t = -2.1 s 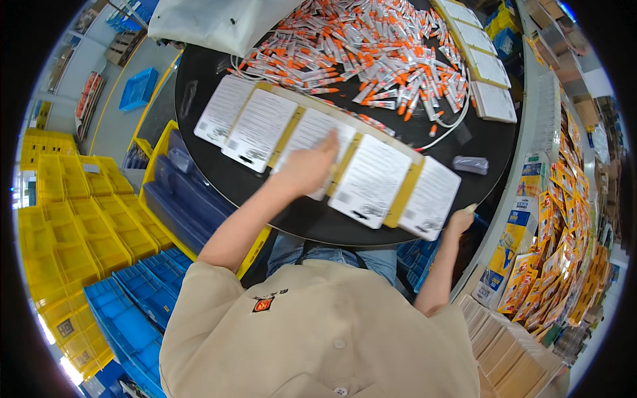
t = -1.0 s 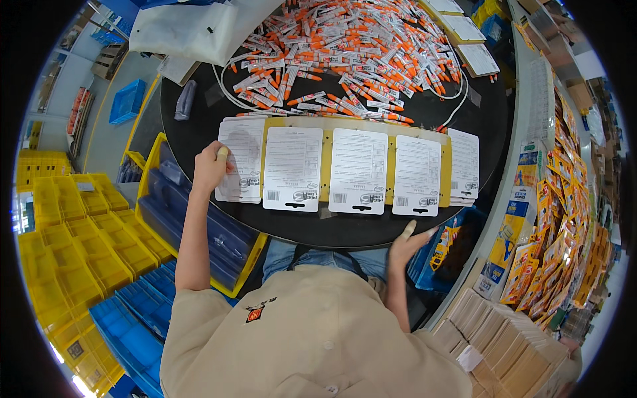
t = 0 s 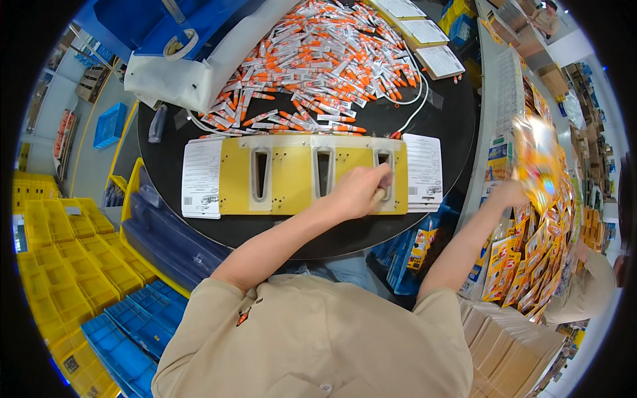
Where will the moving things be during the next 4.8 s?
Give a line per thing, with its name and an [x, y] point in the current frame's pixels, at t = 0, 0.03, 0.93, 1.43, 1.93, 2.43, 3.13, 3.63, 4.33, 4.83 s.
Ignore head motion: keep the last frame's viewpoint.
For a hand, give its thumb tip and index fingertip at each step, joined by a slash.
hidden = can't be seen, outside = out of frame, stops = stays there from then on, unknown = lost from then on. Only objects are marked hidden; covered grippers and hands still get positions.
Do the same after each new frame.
round black turntable: [309, 109] [309, 109] [309, 109] [309, 109] [309, 109] [309, 109] [309, 109] [309, 109] [313, 109] [335, 109]
yellow three-slot jig: [317, 176] [317, 176] [317, 176] [317, 176] [317, 176] [317, 176] [317, 176] [317, 176] [317, 168] [227, 122]
yellow three-slot jig: [406, 14] [406, 14] [406, 14] [406, 14] [406, 14] [406, 14] [406, 14] [406, 14] [409, 21] [447, 107]
pile of orange-capped glue tubes: [314, 68] [314, 68] [314, 68] [314, 68] [314, 68] [314, 68] [314, 68] [314, 68] [319, 59] [345, 72]
stack of white backing cards: [202, 178] [202, 178] [202, 178] [202, 178] [202, 178] [202, 178] [202, 178] [202, 178] [200, 160] hidden
stack of white backing cards: [424, 173] [424, 173] [424, 173] [424, 173] [424, 173] [424, 173] [424, 173] [424, 173] [430, 174] [294, 199]
stack of white backing cards: [440, 62] [440, 62] [440, 62] [440, 62] [440, 62] [440, 62] [440, 62] [440, 62] [448, 71] [427, 169]
small stack of clear blisters: [157, 123] [157, 123] [157, 123] [157, 123] [157, 123] [157, 123] [157, 123] [157, 123] [158, 106] hidden
bunch of sealed glue packs: [538, 161] [548, 182] hidden hidden hidden hidden hidden hidden hidden hidden
clear plastic blisters: [383, 179] [384, 177] [323, 179] [262, 167] [259, 173] [259, 173] [259, 173] hidden hidden hidden
orange-capped glue tube: hidden hidden hidden [339, 112] [339, 144] [323, 172] [323, 172] hidden hidden hidden
orange-capped glue tube: hidden hidden hidden hidden [240, 98] [256, 159] [266, 168] hidden hidden hidden
white printed backing card: hidden hidden hidden hidden hidden hidden [344, 180] [306, 184] [318, 172] [210, 113]
white printed backing card: hidden hidden hidden hidden hidden [426, 170] [385, 157] [376, 180] [382, 179] [243, 150]
white printed backing card: hidden hidden hidden hidden hidden hidden [204, 173] [248, 183] [261, 164] [194, 79]
left hand: [383, 193]/[386, 182] [384, 191]/[386, 181] [336, 167]/[324, 165] [307, 160]/[292, 150] [251, 114]/[246, 108] [257, 164]/[248, 155] [200, 168]/[177, 152] [254, 186]/[246, 161] [311, 193]/[302, 161] [207, 210]/[203, 205]
right hand: [512, 159]/[508, 158] [524, 165]/[521, 166] [376, 173]/[389, 153] [339, 111]/[342, 106] [346, 136]/[342, 130] [425, 161]/[446, 153] [396, 167]/[403, 164] [385, 181]/[394, 163] [458, 177]/[456, 180] [425, 226]/[415, 226]

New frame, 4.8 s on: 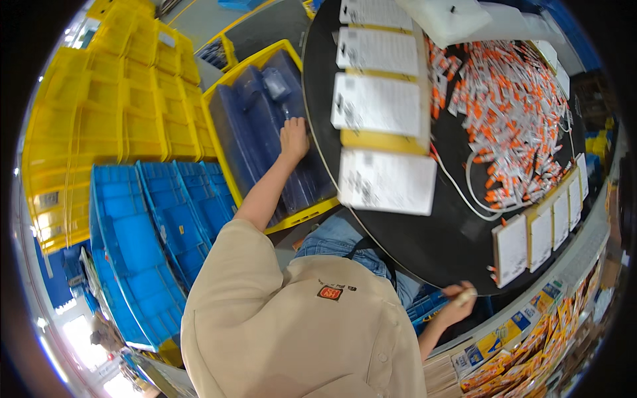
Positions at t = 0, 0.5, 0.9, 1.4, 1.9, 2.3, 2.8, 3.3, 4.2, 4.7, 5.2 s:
round black turntable: [468, 134] [452, 132] [456, 136] [465, 135] stops
yellow three-slot jig: [386, 72] [377, 4] hidden hidden hidden hidden hidden hidden hidden hidden hidden
yellow three-slot jig: [557, 217] [480, 230] [463, 210] [475, 213] stops
yellow three-slot jig: hidden [575, 117] [580, 148] stops
pile of orange-capped glue tubes: [503, 114] [488, 109] [496, 111] [505, 110] stops
stack of white backing cards: [387, 181] [347, 21] [380, 3] hidden hidden hidden hidden hidden hidden hidden hidden
stack of white backing cards: [511, 251] [392, 174] [387, 129] [387, 124] stops
stack of white backing cards: hidden [536, 259] [519, 268] stops
stack of white backing cards: hidden [576, 173] [573, 196] stops
bunch of sealed glue packs: [560, 217] [478, 238] [458, 216] [449, 205] [575, 328] hidden hidden hidden hidden hidden hidden
clear plastic blisters: hidden hidden hidden [298, 100] [512, 256] [497, 238] [477, 217] [447, 179] stops
orange-capped glue tube: hidden hidden hidden hidden hidden [553, 189] [513, 246] [510, 248] [506, 250] stops
orange-capped glue tube: hidden hidden hidden hidden hidden hidden hidden [516, 165] [479, 215] [479, 215] hidden
orange-capped glue tube: hidden hidden hidden hidden hidden hidden hidden hidden [472, 105] [442, 175] [443, 173]
white printed backing card: hidden hidden hidden hidden hidden hidden hidden hidden hidden [521, 265] [485, 221]
left hand: [302, 129]/[301, 123] [305, 122]/[299, 118] [305, 122]/[298, 119] [306, 93]/[294, 72] [507, 262]/[514, 245] [501, 250]/[501, 227] [482, 217]/[477, 193] [459, 182]/[456, 165] [465, 106]/[464, 100] [443, 183]/[439, 155] [381, 94]/[374, 75]
right hand: [469, 291]/[462, 284] [486, 288]/[477, 287] [463, 279]/[480, 291] [434, 233]/[438, 218] [569, 317]/[567, 320] [551, 191]/[554, 186] [515, 240]/[520, 230] [516, 166]/[522, 164] [528, 253]/[542, 259] [528, 272]/[536, 271] [500, 229]/[503, 230]

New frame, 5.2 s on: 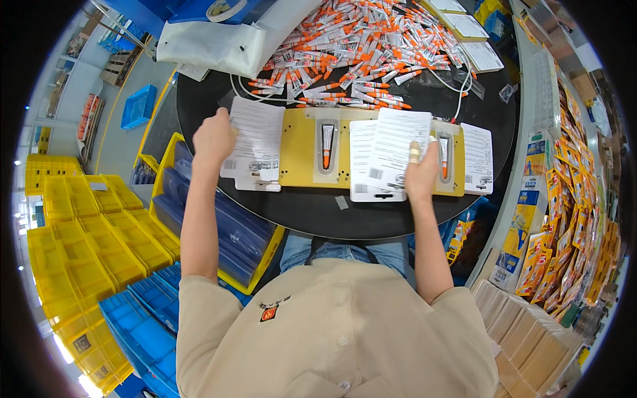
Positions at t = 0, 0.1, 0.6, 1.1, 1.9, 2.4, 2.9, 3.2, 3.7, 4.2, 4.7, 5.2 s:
yellow three-slot jig: hidden hidden hidden hidden [440, 1] [453, 10] stops
yellow three-slot jig: [376, 151] [376, 151] [376, 151] [344, 157] [209, 77] hidden hidden hidden hidden hidden hidden hidden
yellow three-slot jig: [454, 14] [454, 14] [454, 14] [462, 24] [436, 138] [379, 149] stops
stack of white backing cards: hidden hidden hidden hidden [466, 19] [489, 59] stops
stack of white backing cards: [255, 154] [255, 154] [255, 154] [241, 133] hidden hidden hidden hidden hidden hidden hidden hidden
stack of white backing cards: [478, 159] [478, 159] [478, 159] [459, 178] [206, 111] [197, 69] hidden hidden hidden hidden hidden hidden
stack of white backing cards: [483, 57] [483, 57] [483, 57] [488, 75] [335, 170] [258, 137] stops
stack of white backing cards: hidden hidden hidden hidden [500, 115] [477, 162] stops
small stack of clear blisters: hidden hidden hidden hidden [497, 73] [494, 122] stops
bunch of sealed glue packs: hidden hidden hidden hidden [439, 143] [376, 156] [306, 161] [490, 107] hidden hidden hidden hidden
clear plastic blisters: hidden hidden hidden hidden [289, 184] [225, 157] [206, 143] [393, 147] [442, 155] [394, 153] [388, 152] [334, 145]
orange-capped glue tube: hidden hidden hidden hidden hidden hidden hidden hidden hidden [458, 128] [443, 154] [443, 154]
orange-capped glue tube: hidden hidden hidden hidden hidden hidden hidden hidden hidden hidden [403, 87] [389, 150]
white printed backing card: [368, 162] [366, 163] [369, 164] [340, 163] hidden hidden hidden hidden hidden hidden hidden hidden
white printed backing card: [398, 151] [395, 152] [424, 170] [399, 178] hidden hidden hidden hidden hidden hidden hidden hidden
white printed backing card: [253, 139] [255, 135] [305, 158] [278, 152] hidden hidden hidden hidden hidden hidden hidden hidden
left hand: [238, 131]/[224, 122] [241, 131]/[229, 121] [320, 175]/[317, 134] [348, 181]/[358, 153] [300, 187]/[279, 176] [232, 152]/[220, 145] [205, 149]/[202, 140] [390, 154]/[395, 143] [433, 164]/[435, 157] [398, 142]/[396, 135] [394, 147]/[380, 135] [348, 137]/[340, 130]
right hand: [416, 146]/[423, 144] [411, 146]/[420, 140] [439, 160]/[444, 142] [493, 175]/[488, 185] [486, 176]/[485, 183] [432, 202]/[454, 194] [335, 184]/[321, 176] [492, 140]/[499, 135] [500, 80]/[501, 74] [449, 143]/[446, 133] [409, 98]/[408, 91] [400, 157]/[389, 144]

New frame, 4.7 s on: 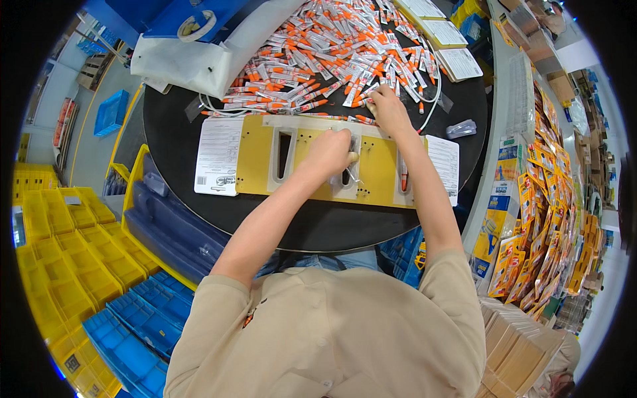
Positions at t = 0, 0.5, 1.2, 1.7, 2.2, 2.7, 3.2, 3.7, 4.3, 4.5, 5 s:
yellow three-slot jig: [423, 14] [423, 14] [423, 14] [423, 14] [423, 14] [423, 14] [426, 14] [453, 78] [365, 163] [336, 168] [336, 166]
yellow three-slot jig: hidden hidden hidden hidden hidden hidden hidden hidden [414, 7] [430, 17] [429, 16]
yellow three-slot jig: [340, 161] [340, 161] [340, 161] [340, 161] [340, 161] [340, 161] [331, 163] [220, 141] hidden hidden hidden
stack of white backing cards: [460, 64] [460, 64] [460, 64] [460, 64] [460, 64] [460, 64] [462, 68] [442, 145] [253, 182] [222, 167] [214, 164]
stack of white backing cards: hidden hidden hidden hidden hidden hidden hidden hidden [457, 146] [443, 167] [442, 168]
stack of white backing cards: hidden hidden hidden hidden hidden hidden hidden hidden [448, 42] [455, 60] [458, 61]
stack of white backing cards: [218, 155] [218, 155] [218, 155] [218, 155] [218, 155] [218, 155] [216, 152] [169, 84] hidden hidden hidden
stack of white backing cards: [444, 169] [444, 169] [444, 169] [444, 169] [444, 169] [444, 169] [440, 176] [297, 208] [161, 97] [161, 80] hidden
small stack of clear blisters: [461, 129] [461, 129] [461, 129] [461, 129] [461, 129] [461, 129] [461, 135] [366, 198] [176, 133] [168, 109] [166, 107]
bunch of sealed glue packs: hidden hidden hidden hidden hidden hidden hidden hidden [370, 171] [336, 175] [328, 167]
clear plastic blisters: [348, 164] [291, 160] [283, 155] [283, 155] [283, 155] hidden hidden hidden hidden hidden hidden
clear plastic blisters: hidden hidden hidden hidden hidden hidden hidden hidden [253, 185] [221, 175] [187, 181]
orange-capped glue tube: [366, 96] [349, 162] [348, 161] [348, 161] hidden hidden hidden hidden hidden hidden hidden
orange-capped glue tube: hidden hidden hidden [287, 92] [284, 152] hidden hidden hidden hidden hidden hidden
white printed backing card: hidden hidden hidden [388, 172] [328, 169] [328, 169] [329, 171] [205, 128] hidden hidden hidden
white printed backing card: hidden hidden [447, 169] [426, 162] [396, 171] [387, 179] [390, 179] [250, 170] hidden hidden hidden
white printed backing card: hidden hidden hidden hidden [221, 154] [259, 166] [263, 163] [183, 99] hidden hidden hidden
left hand: [354, 158]/[341, 146] [307, 151]/[299, 143] [280, 119]/[261, 112] [282, 99]/[280, 89] [232, 143]/[206, 132] [234, 149]/[226, 133] [286, 169]/[285, 133] [253, 131]/[249, 112] [237, 190]/[236, 183] [207, 165]/[205, 165] [176, 147]/[185, 144]
right hand: [372, 107]/[371, 99] [360, 169]/[349, 156] [449, 167]/[460, 165] [431, 169]/[435, 165] [404, 169]/[416, 153] [455, 153]/[468, 146] [473, 163]/[467, 173] [364, 244]/[356, 250] [428, 208]/[425, 211] [395, 224]/[410, 223] [335, 208]/[322, 190]

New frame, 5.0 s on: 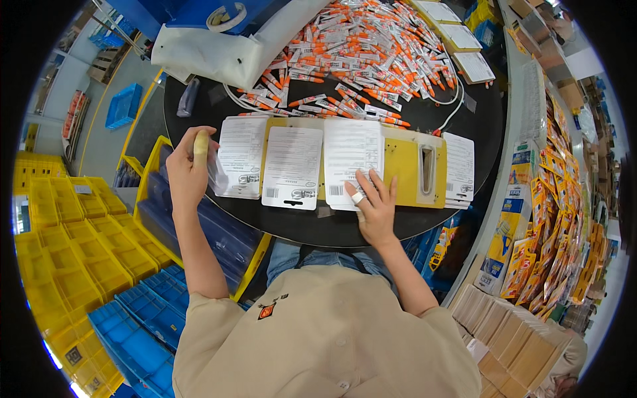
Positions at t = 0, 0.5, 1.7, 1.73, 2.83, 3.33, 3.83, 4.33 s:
bunch of sealed glue packs: [353, 164] [475, 109] hidden hidden hidden hidden hidden hidden
clear plastic blisters: [216, 169] [446, 188] [370, 168] [370, 167] [307, 159] [307, 159] [307, 159] hidden
orange-capped glue tube: hidden hidden [435, 149] [429, 159] [427, 164] [427, 164] hidden hidden
orange-capped glue tube: hidden hidden hidden hidden [307, 99] [302, 140] [308, 156] hidden
white printed backing card: hidden hidden hidden hidden hidden hidden [394, 170] [353, 173]
white printed backing card: hidden hidden hidden hidden hidden [459, 168] [432, 156] [414, 173]
white printed backing card: hidden hidden hidden hidden hidden hidden [239, 156] [288, 165]
left hand: [204, 135]/[212, 133] [440, 199]/[445, 189] [376, 159]/[358, 149] [376, 159]/[357, 149] [312, 99]/[301, 87] [303, 128]/[299, 128] [238, 149]/[214, 142] [273, 159]/[264, 138]
right hand: [359, 204]/[347, 186] [474, 141]/[483, 130] [433, 148]/[435, 128] [433, 153]/[434, 135] [390, 168]/[381, 148] [464, 165]/[474, 157] [446, 165]/[451, 162] [427, 173]/[436, 155]

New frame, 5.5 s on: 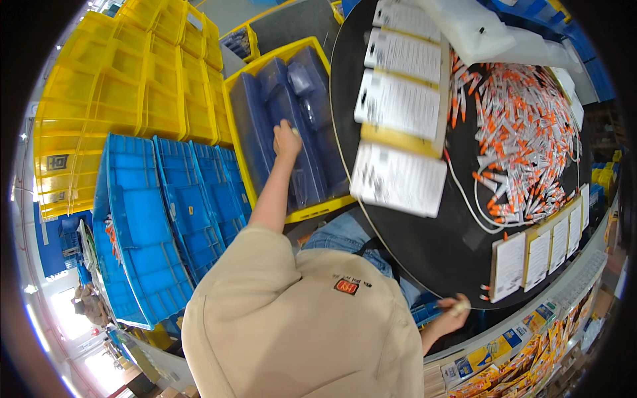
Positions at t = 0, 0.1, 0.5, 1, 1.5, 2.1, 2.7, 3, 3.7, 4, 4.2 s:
round black turntable: [478, 149] [476, 153] [463, 153] [467, 142] stops
yellow three-slot jig: [408, 70] [409, 57] [412, 16] hidden hidden hidden hidden hidden hidden hidden hidden
yellow three-slot jig: [555, 244] [544, 251] [484, 239] [473, 227] stops
yellow three-slot jig: hidden hidden [581, 133] [583, 163] stops
pile of orange-capped glue tubes: [518, 134] [520, 137] [505, 128] [518, 135] stops
stack of white backing cards: [398, 179] [385, 141] [381, 28] hidden hidden hidden hidden hidden hidden hidden hidden
stack of white backing cards: [508, 267] [488, 262] [416, 182] [409, 136] stops
stack of white backing cards: hidden hidden [529, 277] [512, 285] stops
bunch of sealed glue packs: [558, 244] [546, 253] [485, 250] [464, 228] [420, 177] [520, 385] hidden hidden hidden hidden hidden
clear plastic blisters: hidden hidden [296, 189] [284, 138] [395, 120] [497, 266] [477, 236] stops
clear plastic blister: hidden hidden hidden hidden hidden hidden hidden hidden hidden [366, 113] [456, 195]
white printed backing card: [403, 57] [407, 34] hidden hidden hidden hidden hidden hidden hidden hidden hidden
white printed backing card: [397, 103] [394, 71] hidden hidden hidden hidden hidden hidden hidden hidden hidden
left hand: [295, 130]/[288, 126] [292, 126]/[285, 124] [299, 181]/[287, 170] [288, 131]/[287, 129] [396, 109]/[394, 98] [501, 266]/[510, 255] [491, 221]/[498, 216] [466, 172]/[480, 160] [301, 101]/[286, 89] [377, 126]/[371, 96] [452, 194]/[459, 181]
right hand: [460, 302]/[456, 297] [490, 313]/[491, 310] [480, 297]/[467, 300] [469, 282]/[487, 279] [430, 224]/[431, 205] [542, 339]/[541, 342] [519, 251]/[524, 243] [488, 276]/[500, 260] [523, 208]/[529, 199] [523, 207]/[527, 206] [508, 224]/[515, 224]

